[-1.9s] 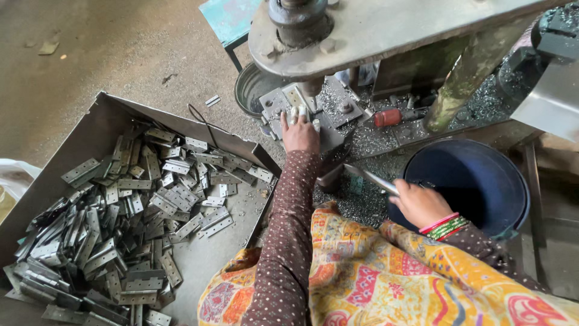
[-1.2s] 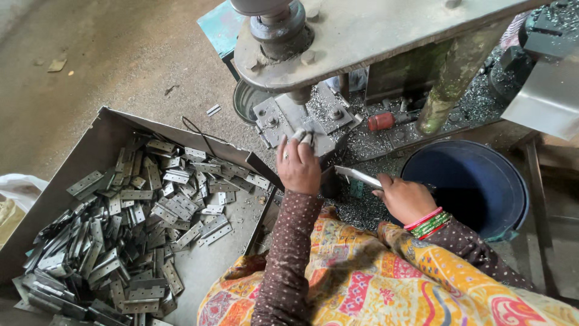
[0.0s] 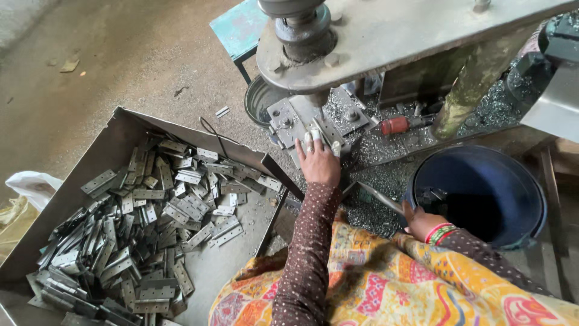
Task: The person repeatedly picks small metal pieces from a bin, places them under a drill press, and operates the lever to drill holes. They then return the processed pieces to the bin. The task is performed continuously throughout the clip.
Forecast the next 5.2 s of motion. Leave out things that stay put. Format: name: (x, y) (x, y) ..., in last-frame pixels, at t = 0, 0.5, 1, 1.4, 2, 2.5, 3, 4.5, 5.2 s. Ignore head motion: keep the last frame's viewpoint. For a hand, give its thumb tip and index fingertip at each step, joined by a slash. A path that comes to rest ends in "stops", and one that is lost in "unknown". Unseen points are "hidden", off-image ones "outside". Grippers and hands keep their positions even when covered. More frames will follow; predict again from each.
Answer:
metal drill press lever: (384, 198) (384, 204) (383, 205) (383, 194) (378, 173) (347, 165) stops
steel hinge: (327, 132) (321, 131) (313, 125) (303, 116) (295, 115) stops
left hand: (335, 159)/(328, 156) (328, 149)/(325, 153) (325, 149)/(322, 152) (325, 148)/(320, 149) (326, 239)/(331, 221) (318, 237)/(318, 221) (374, 275)/(364, 241) (493, 285)/(431, 248) unknown
right hand: (405, 231)/(403, 204) (405, 237)/(406, 210) (406, 229)/(404, 212) (402, 222)/(407, 203) (401, 208)/(399, 169) (247, 134)/(251, 125) outside outside/(490, 1) (451, 23)/(459, 28)

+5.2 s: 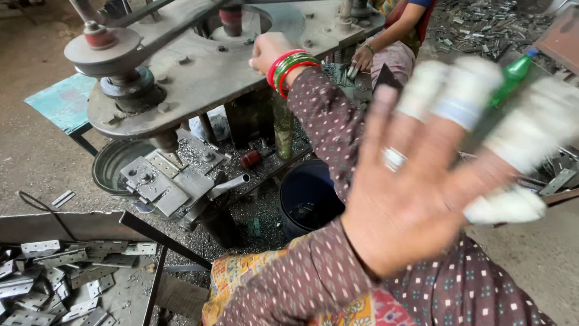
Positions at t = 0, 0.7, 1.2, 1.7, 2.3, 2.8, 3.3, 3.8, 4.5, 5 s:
metal drill press lever: (229, 185) (229, 185) (229, 185) (229, 185) (229, 185) (229, 185) (229, 185) (229, 185) (236, 188) (248, 194)
steel hinge: hidden hidden hidden hidden hidden hidden hidden (121, 309) (182, 192) (215, 181)
left hand: (512, 196)/(517, 115) (483, 211)/(492, 130) (526, 262)/(555, 166) (529, 317)/outside (401, 97)/(403, 14) (314, 264)/(299, 225) (113, 324)/(97, 312) (107, 323)/(105, 312) (188, 206)/(175, 200) (230, 199)/(216, 197)
right hand: (261, 70)/(267, 73) (250, 65)/(257, 67) (218, 48)/(225, 52) (237, 31)/(239, 37) (220, 7)/(216, 14) (223, 158)/(219, 141) (325, 228)/(302, 218) (335, 272)/(335, 278) (245, 195)/(251, 182) (261, 203)/(269, 195)

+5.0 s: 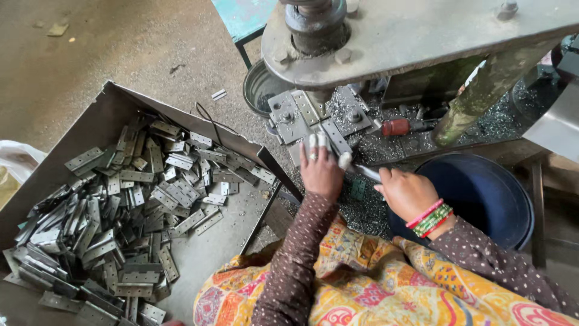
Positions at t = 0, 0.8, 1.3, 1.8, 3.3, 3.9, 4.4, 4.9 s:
metal drill press lever: (366, 172) (375, 201) (372, 200) (372, 198) (368, 186) (374, 190) (373, 204) (373, 198)
steel hinge: (335, 139) (327, 134) (316, 123) (308, 112) hidden hidden hidden hidden
steel hinge: hidden hidden hidden hidden (323, 149) (319, 148) (321, 132) (315, 123)
left hand: (342, 164)/(329, 155) (336, 152)/(327, 148) (330, 141)/(322, 138) (324, 136)/(318, 140) (322, 153)/(322, 148) (330, 171)/(309, 153) (330, 153)/(321, 147) (330, 147)/(322, 153)
right hand: (377, 188)/(390, 183) (394, 229)/(394, 205) (388, 223)/(395, 207) (394, 227)/(395, 203) (382, 202)/(389, 191) (382, 204)/(390, 192) (394, 224)/(392, 207) (399, 216)/(400, 209)

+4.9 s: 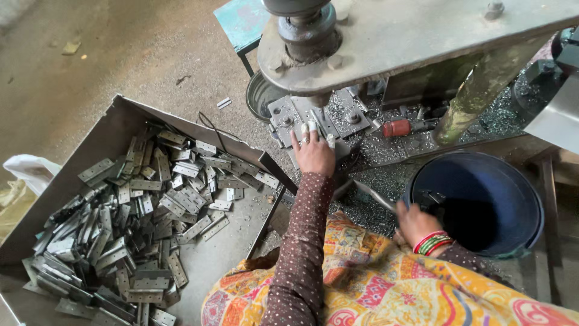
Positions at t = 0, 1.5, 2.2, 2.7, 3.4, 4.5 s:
metal drill press lever: (376, 196) (383, 185) (384, 178) (383, 178) (381, 180) (376, 192)
steel hinge: (317, 122) (305, 107) stops
steel hinge: hidden hidden hidden hidden (241, 237) (328, 138)
left hand: (331, 146)/(324, 152) (264, 171)/(258, 160) (224, 219)/(223, 213) (231, 221)/(223, 213) (235, 231)/(231, 226) (331, 163)/(328, 159)
right hand: (402, 214)/(404, 206) (401, 216)/(413, 200) (404, 204)/(415, 192) (403, 204)/(413, 191) (399, 203)/(410, 194) (392, 216)/(396, 196)

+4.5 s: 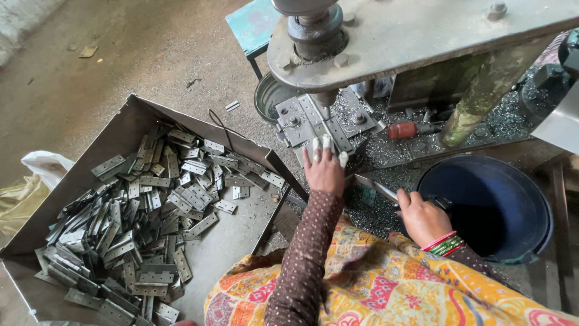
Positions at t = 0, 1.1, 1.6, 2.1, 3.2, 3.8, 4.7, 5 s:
metal drill press lever: (382, 189) (383, 195) (380, 202) (383, 202) (379, 188) (384, 190) (379, 201) (383, 190)
steel hinge: (335, 136) (325, 121) (315, 116) (310, 110) hidden hidden hidden hidden
steel hinge: hidden hidden hidden hidden (322, 131) (336, 137) (327, 127) (320, 123)
left hand: (337, 160)/(335, 156) (335, 149)/(330, 151) (326, 143)/(324, 139) (322, 136)/(322, 138) (328, 145)/(326, 131) (341, 160)/(335, 155) (337, 145)/(330, 146) (334, 148)/(328, 152)
right hand: (398, 212)/(402, 193) (391, 236)/(402, 200) (405, 230)/(402, 204) (404, 232)/(403, 202) (397, 208)/(401, 195) (397, 208)/(406, 199) (403, 231)/(402, 204) (406, 225)/(413, 208)

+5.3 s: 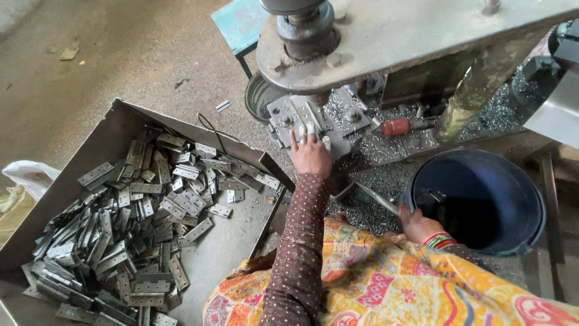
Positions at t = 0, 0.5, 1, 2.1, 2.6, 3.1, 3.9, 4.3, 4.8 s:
metal drill press lever: (378, 197) (380, 194) (388, 173) (401, 162) (391, 163) (395, 167) (387, 170) (386, 168) (381, 174)
steel hinge: (311, 116) (305, 102) (318, 100) stops
left hand: (324, 142)/(320, 142) (323, 134)/(320, 134) (284, 186)/(279, 174) (208, 201)/(193, 188) (233, 219)/(218, 212) (240, 225)/(227, 212) (241, 223)/(228, 217) (244, 230)/(227, 231) (258, 227)/(236, 223)
right hand: (400, 223)/(400, 199) (400, 225)/(404, 207) (407, 192)/(417, 184) (414, 171)/(424, 177) (408, 176)/(421, 177) (415, 183)/(430, 180) (406, 185)/(427, 187) (407, 186)/(426, 187) (397, 189)/(419, 191)

